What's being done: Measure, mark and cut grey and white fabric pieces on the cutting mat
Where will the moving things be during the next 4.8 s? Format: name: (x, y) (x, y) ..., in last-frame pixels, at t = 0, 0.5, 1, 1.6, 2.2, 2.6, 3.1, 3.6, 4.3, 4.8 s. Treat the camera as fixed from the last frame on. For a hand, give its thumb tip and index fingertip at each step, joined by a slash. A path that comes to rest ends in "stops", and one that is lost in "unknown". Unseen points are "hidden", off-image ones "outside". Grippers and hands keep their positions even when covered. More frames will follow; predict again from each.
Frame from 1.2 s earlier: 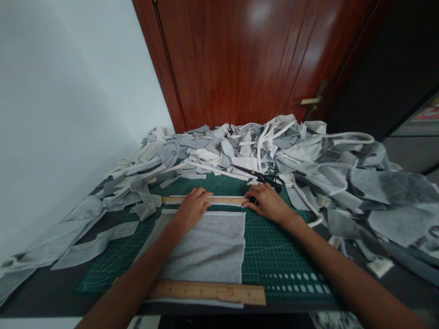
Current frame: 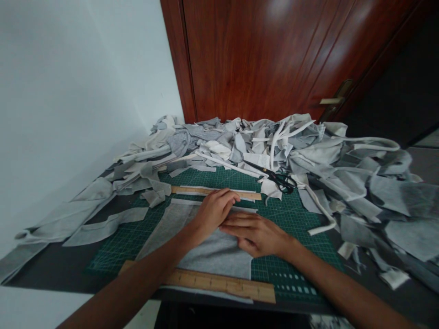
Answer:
narrow light grey fabric strip: (209, 188) (228, 191) (230, 191) (236, 200) (236, 200) (233, 196) (230, 194) stops
left hand: (230, 198)/(238, 202) (223, 194)/(232, 190) (223, 195)/(228, 189) (236, 200)/(243, 205) (227, 190)/(231, 189) (219, 191)/(226, 189) (219, 194)/(226, 189) (219, 195)/(227, 190) (221, 195)/(225, 189) (223, 196)/(226, 190)
right hand: (238, 235)/(217, 231) (261, 190)/(257, 190) (254, 196)/(254, 192) (238, 231)/(221, 229) (256, 193)/(249, 189) (253, 197)/(252, 195) (253, 197)/(250, 191) (254, 197)/(248, 192) (254, 199)/(251, 194) (259, 201)/(257, 197)

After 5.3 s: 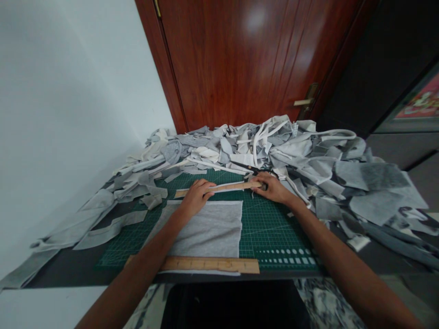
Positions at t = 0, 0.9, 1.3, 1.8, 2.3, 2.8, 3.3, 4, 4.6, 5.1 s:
wooden ruler: (219, 188) (251, 177) (270, 160) (221, 190) (202, 215) (201, 212) (202, 208) (202, 200) (204, 195) (207, 195)
narrow light grey fabric strip: (217, 186) (211, 187) (207, 184) (190, 181) stops
left hand: (214, 191)/(217, 187) (206, 190)/(211, 188) (197, 187)/(200, 186) (177, 176)/(185, 167) (201, 202)/(207, 206) (194, 213)/(200, 211) (190, 211)/(197, 212) (185, 211)/(198, 204) (191, 208)/(197, 199) (199, 195)/(202, 195)
right hand: (254, 188)/(251, 184) (286, 170)/(282, 168) (303, 164)/(300, 163) (257, 184)/(254, 181) (237, 218)/(237, 212) (236, 216)/(234, 211) (231, 213)/(229, 207) (221, 204)/(222, 203) (225, 199)/(224, 196) (229, 198)/(227, 195)

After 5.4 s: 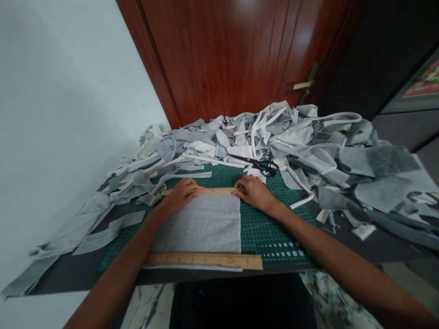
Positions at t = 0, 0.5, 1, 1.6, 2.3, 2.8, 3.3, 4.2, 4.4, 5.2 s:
right hand: (233, 193)/(234, 188) (234, 192)/(235, 189) (233, 195)/(230, 188) (231, 199)/(230, 193) (232, 199)/(232, 194) (232, 195)/(232, 191) (232, 191)/(232, 188) (206, 247)/(203, 241) (185, 273)/(183, 258) (171, 265)/(175, 259)

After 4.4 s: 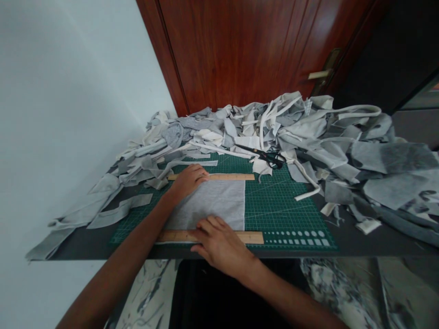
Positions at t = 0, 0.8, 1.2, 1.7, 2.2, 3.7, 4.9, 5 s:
wooden ruler: (200, 237) (198, 237) (203, 237) (210, 232) (212, 230) (201, 233) stops
left hand: (207, 178)/(207, 178) (207, 177)/(207, 179) (208, 175)/(208, 176) (211, 172)/(211, 175) (212, 172)/(211, 173) (210, 174)/(211, 173) (206, 177)/(219, 172) (207, 177)/(219, 172)
right hand: (190, 251)/(189, 238) (177, 244)/(181, 239) (183, 244)/(184, 239) (191, 241)/(193, 236) (193, 240)/(195, 235) (215, 205)/(211, 197) (248, 186)/(242, 179) (248, 186)/(242, 179)

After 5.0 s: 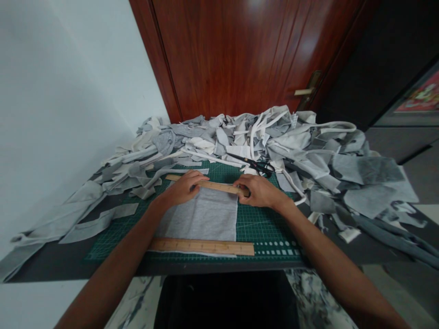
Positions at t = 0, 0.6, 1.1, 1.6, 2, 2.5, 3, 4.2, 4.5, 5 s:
wooden ruler: (208, 185) (213, 182) (228, 184) (213, 192) (207, 190) (206, 189) (207, 184) stops
left hand: (198, 186)/(210, 181) (187, 181)/(190, 173) (176, 180)/(185, 176) (192, 183)/(195, 182) (198, 189)/(200, 181) (197, 189)/(199, 179) (196, 184)/(198, 178) stops
right hand: (239, 196)/(233, 189) (251, 188)/(244, 186) (265, 187)/(257, 184) (243, 199)/(236, 195) (235, 197)/(232, 193) (237, 192)/(235, 189) (239, 187)/(238, 183) (239, 187)/(238, 183) (250, 176)/(246, 176) (271, 167)/(268, 166)

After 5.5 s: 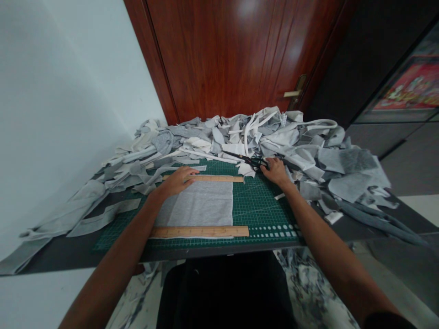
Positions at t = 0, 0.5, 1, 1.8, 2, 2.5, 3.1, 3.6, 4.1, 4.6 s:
dark marking pen: hidden hidden hidden (246, 158) (234, 165) (226, 172) (227, 171) (219, 178) (219, 178) (214, 178)
left hand: (194, 180)/(198, 175) (194, 180)/(198, 175) (193, 179)/(198, 175) (192, 179)/(195, 179) (192, 179)/(195, 179) (193, 179)/(196, 178) (194, 178)/(198, 178) (194, 179)/(200, 182) (193, 179)/(201, 181) (196, 181)/(204, 182)
right hand: (262, 166)/(264, 161) (264, 165)/(263, 166) (252, 161)/(251, 163) (241, 158)/(240, 158) (228, 165)/(227, 163) (220, 173)/(219, 174) (219, 172)/(218, 173) (211, 180)/(211, 181) stops

